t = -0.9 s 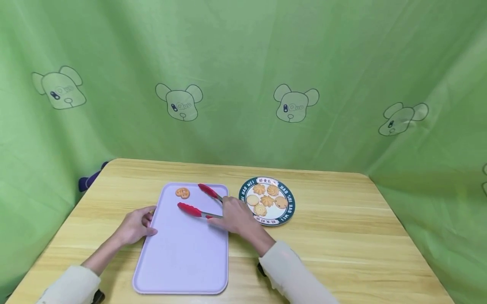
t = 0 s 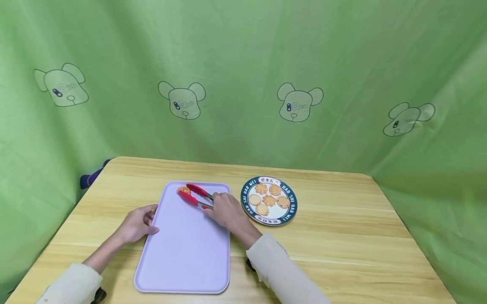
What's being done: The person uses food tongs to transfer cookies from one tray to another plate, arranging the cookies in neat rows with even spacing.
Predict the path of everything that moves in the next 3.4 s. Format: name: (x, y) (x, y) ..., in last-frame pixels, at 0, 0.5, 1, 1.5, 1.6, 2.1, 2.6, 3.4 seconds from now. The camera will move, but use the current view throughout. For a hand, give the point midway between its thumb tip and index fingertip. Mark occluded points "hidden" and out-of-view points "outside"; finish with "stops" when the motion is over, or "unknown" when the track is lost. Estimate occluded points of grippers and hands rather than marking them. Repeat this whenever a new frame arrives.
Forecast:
red-tipped metal food tongs: (207, 201) (215, 202) (248, 205) (291, 219) (299, 222) (309, 229) (310, 226) (328, 227)
round golden-brown cookie: (183, 192) (190, 191) (220, 191) (261, 201) (267, 203) (278, 210) stops
right hand: (222, 206) (232, 207) (264, 213) (306, 228) (314, 233) (323, 237) (325, 235) (335, 231)

